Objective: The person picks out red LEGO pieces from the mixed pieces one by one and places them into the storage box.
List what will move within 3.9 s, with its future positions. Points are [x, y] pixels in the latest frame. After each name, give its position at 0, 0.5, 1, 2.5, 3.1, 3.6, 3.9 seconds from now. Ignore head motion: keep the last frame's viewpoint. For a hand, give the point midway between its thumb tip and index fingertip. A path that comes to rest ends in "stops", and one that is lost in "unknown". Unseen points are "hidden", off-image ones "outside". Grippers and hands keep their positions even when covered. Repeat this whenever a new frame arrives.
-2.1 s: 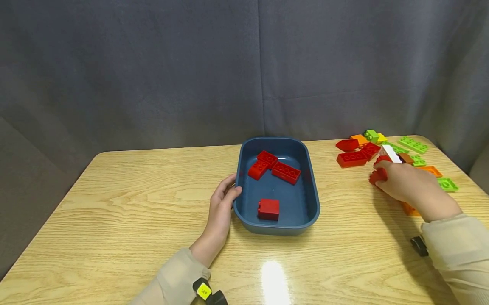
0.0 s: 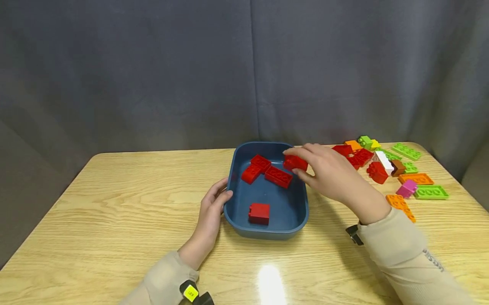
red square LEGO brick: hidden [276, 182] [274, 184] [283, 196] stops

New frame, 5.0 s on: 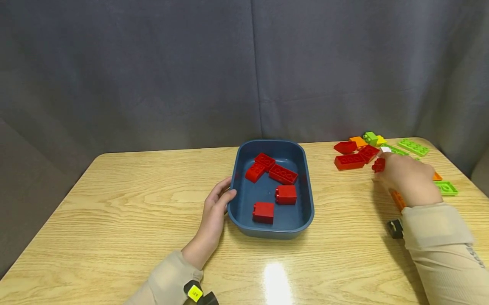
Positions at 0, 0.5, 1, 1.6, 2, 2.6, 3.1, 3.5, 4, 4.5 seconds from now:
red curved LEGO brick: [379, 166] [378, 170] [377, 170] [367, 161] [357, 164] [344, 168] [340, 166] [337, 163] [330, 155] [320, 153]
right hand: [374, 170] [374, 173] [372, 171] [364, 166] [350, 166] [338, 169] [335, 166] [330, 163] [324, 154] [314, 152]

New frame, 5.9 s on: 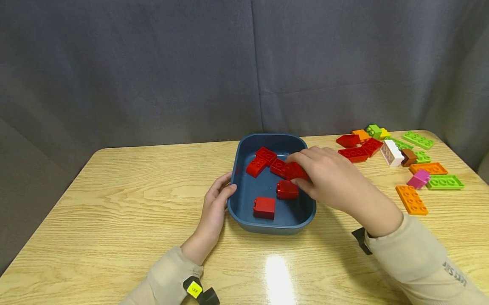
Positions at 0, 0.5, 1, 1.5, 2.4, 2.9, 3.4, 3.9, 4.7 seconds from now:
red curved LEGO brick: [296, 172] [290, 181] [287, 191] [287, 196] [285, 202] stops
right hand: [289, 173] [287, 182] [283, 193] [282, 197] [284, 199] [282, 196] [277, 185] [289, 171] [310, 159]

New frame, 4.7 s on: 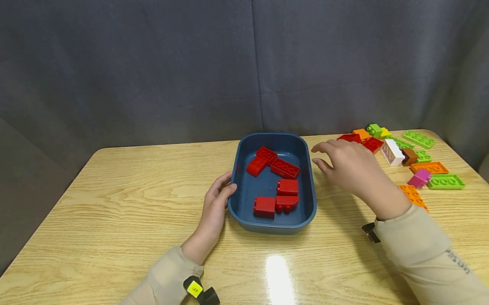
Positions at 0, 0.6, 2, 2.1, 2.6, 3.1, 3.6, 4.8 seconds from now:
right hand: [311, 158] [324, 158] [337, 160] [338, 159] [341, 155] [342, 152] [344, 154] [341, 156]

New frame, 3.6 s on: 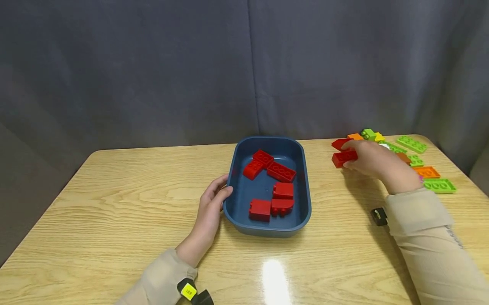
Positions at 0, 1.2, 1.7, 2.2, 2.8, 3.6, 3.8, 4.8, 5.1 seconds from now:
red rectangular LEGO brick: [345, 158] [340, 158] [336, 150] [327, 142] [311, 139] [292, 147] [289, 149] [283, 158] [281, 159]
right hand: [339, 157] [336, 159] [332, 153] [323, 145] [307, 143] [289, 149] [287, 151] [284, 157] [284, 157]

